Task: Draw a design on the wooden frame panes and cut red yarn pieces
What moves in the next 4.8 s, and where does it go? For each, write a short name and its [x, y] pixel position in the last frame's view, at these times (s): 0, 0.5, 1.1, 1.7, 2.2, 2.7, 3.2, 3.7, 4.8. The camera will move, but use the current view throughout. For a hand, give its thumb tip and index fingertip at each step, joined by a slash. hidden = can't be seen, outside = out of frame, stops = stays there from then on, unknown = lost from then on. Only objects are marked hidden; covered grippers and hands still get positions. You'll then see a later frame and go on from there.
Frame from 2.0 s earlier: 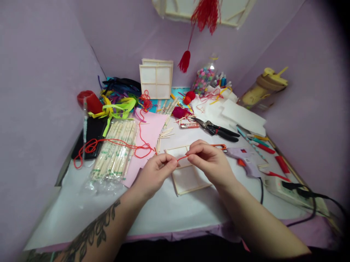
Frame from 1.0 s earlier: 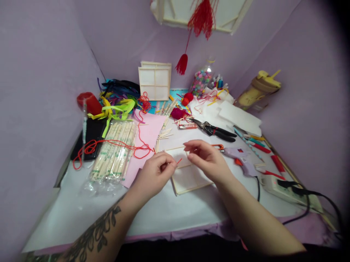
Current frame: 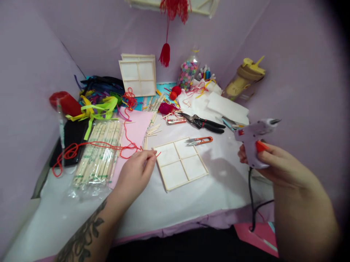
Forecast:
short red yarn piece: [157, 155] [164, 166] [170, 170] [158, 156] [170, 154] [172, 151] [170, 152] stops
lavender hot glue gun: [255, 138] [206, 135] [207, 133] [206, 140] [232, 135] [239, 138] [241, 138] [252, 141] [225, 146]
left hand: [155, 157]/[157, 159] [161, 167]/[163, 166] [164, 170]/[165, 173] [153, 157]/[155, 163] [165, 156]/[163, 159] [169, 152]/[164, 155] [161, 152]/[161, 151] [166, 151]/[165, 152] [162, 156]/[163, 157]
right hand: [255, 153]/[245, 151] [199, 140]/[201, 146] [199, 140]/[197, 140] [198, 146]/[198, 147] [223, 137]/[219, 139] [229, 143]/[219, 145] [232, 144]/[221, 145] [235, 148]/[229, 149] [227, 154]/[230, 145]

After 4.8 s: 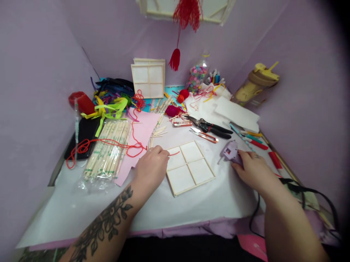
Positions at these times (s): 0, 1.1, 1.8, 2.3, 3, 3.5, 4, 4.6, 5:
short red yarn piece: [173, 154] [176, 153] [170, 151] hidden hidden [171, 142] [176, 138] stops
lavender hot glue gun: [232, 152] [250, 147] [196, 151] [185, 150] [226, 147] [237, 155] [233, 159] stops
left hand: [167, 157]/[168, 158] [171, 154]/[171, 155] [163, 149]/[164, 152] [153, 165]/[164, 159] [153, 163]/[163, 162] [168, 142]/[170, 142] [153, 140]/[155, 140] [127, 145]/[137, 144] [143, 154]/[151, 142]
right hand: [234, 161]/[237, 151] [250, 156]/[246, 150] [191, 160]/[191, 160] [182, 159]/[183, 159] [219, 153]/[217, 158] [235, 163]/[242, 154] [207, 155]/[202, 153] [146, 157]/[149, 156] [153, 153]/[154, 156]

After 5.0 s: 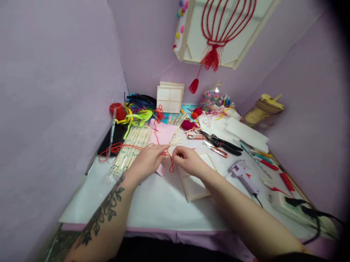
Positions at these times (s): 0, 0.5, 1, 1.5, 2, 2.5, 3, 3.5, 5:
long red yarn strand: [131, 146] [132, 147] [138, 149] [136, 148] [136, 147] [133, 147] [134, 148] [136, 147] [132, 148]
orange thread snips: [216, 150] [216, 150] [216, 150] [216, 150] [209, 146] [226, 157] [206, 174] [198, 171] [218, 149]
left hand: [165, 156]/[172, 148] [160, 149]/[163, 150] [196, 163]/[201, 161] [185, 157]/[186, 161] [183, 149]/[181, 152] [180, 146]/[178, 148] [180, 149]/[177, 145] [187, 155]/[184, 153] [176, 162]/[171, 166]
right hand: [173, 157]/[174, 160] [198, 166]/[193, 164] [201, 165]/[200, 158] [221, 142]/[219, 143] [219, 149]/[216, 150] [221, 149]/[222, 154] [201, 169]/[199, 171] [198, 159]/[187, 172] [218, 154]/[220, 151]

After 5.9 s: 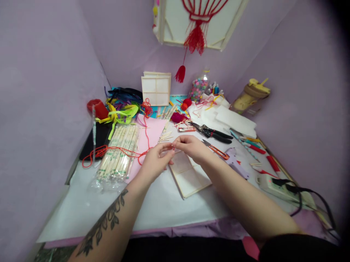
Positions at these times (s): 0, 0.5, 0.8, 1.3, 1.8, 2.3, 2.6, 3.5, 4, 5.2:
short red yarn piece: [173, 147] [172, 151] [169, 149] [167, 148] [172, 145] [174, 147] [174, 147] [175, 148] [177, 167] [173, 152]
red lighter: [186, 129] [183, 128] [182, 129] [185, 119] [189, 146] [186, 146] [183, 148] [181, 149] [206, 143] [193, 148]
left hand: [174, 151]/[172, 145] [176, 148]/[175, 146] [172, 147]/[172, 143] [171, 144]/[168, 147] [171, 147]/[171, 149] [172, 149]/[173, 150] [173, 148]/[173, 151] [172, 151]/[174, 152] [169, 167]/[174, 164] [175, 154]/[173, 155]
right hand: [171, 143]/[174, 148] [185, 131]/[182, 127] [185, 134]/[183, 130] [187, 120]/[183, 120] [187, 148]/[184, 151] [184, 147]/[188, 153] [181, 149]/[184, 154] [178, 152]/[182, 156] [209, 150]/[197, 145] [178, 149]/[178, 155]

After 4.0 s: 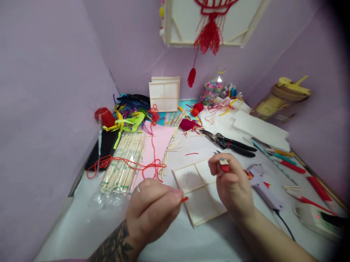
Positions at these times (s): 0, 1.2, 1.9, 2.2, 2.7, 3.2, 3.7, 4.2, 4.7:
short red yarn piece: [184, 199] [180, 173] [189, 172] [180, 164] [184, 167] [183, 167] [177, 174] [174, 166] [180, 163]
red lighter: [224, 165] [206, 168] [205, 165] [196, 163] [192, 170] [193, 171] [216, 162] [223, 165] [206, 148]
left hand: [174, 196]/[180, 196] [183, 180]/[180, 176] [191, 174]/[188, 177] [178, 166]/[179, 169] [180, 169]/[181, 171] [179, 170]/[181, 169] [175, 178]/[176, 183] [173, 168]/[174, 171] [183, 166]/[179, 168]
right hand: [229, 177]/[211, 164] [187, 168]/[187, 174] [191, 171]/[194, 170] [197, 167]/[196, 168] [192, 173]/[194, 173] [193, 174]/[194, 174] [217, 153]/[209, 155] [231, 155]/[209, 161] [204, 154]/[200, 147]

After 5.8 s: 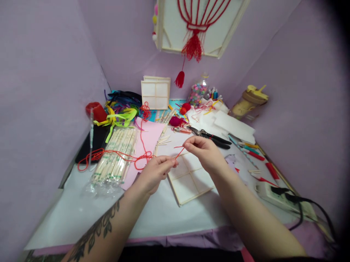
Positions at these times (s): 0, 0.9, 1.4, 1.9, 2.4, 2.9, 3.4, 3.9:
short red yarn piece: [179, 153] [180, 157] [179, 155] [181, 155] [184, 147] [182, 150] stops
four-pane wooden frame: [189, 175] [189, 175] [189, 175] [189, 175] [189, 174] [191, 183] [191, 184] [191, 187]
left hand: [179, 160]/[178, 166] [173, 155]/[173, 158] [177, 161]/[176, 166] [178, 163]/[178, 167] [190, 185]/[188, 182] [196, 220]/[193, 212] [198, 206]/[192, 201] [190, 168]/[184, 160]
right hand: [183, 145]/[185, 147] [180, 155]/[183, 156] [181, 154]/[182, 153] [182, 149]/[183, 152] [183, 139]/[184, 140] [182, 142]/[183, 143] [179, 144]/[180, 145] [179, 143]/[179, 145]

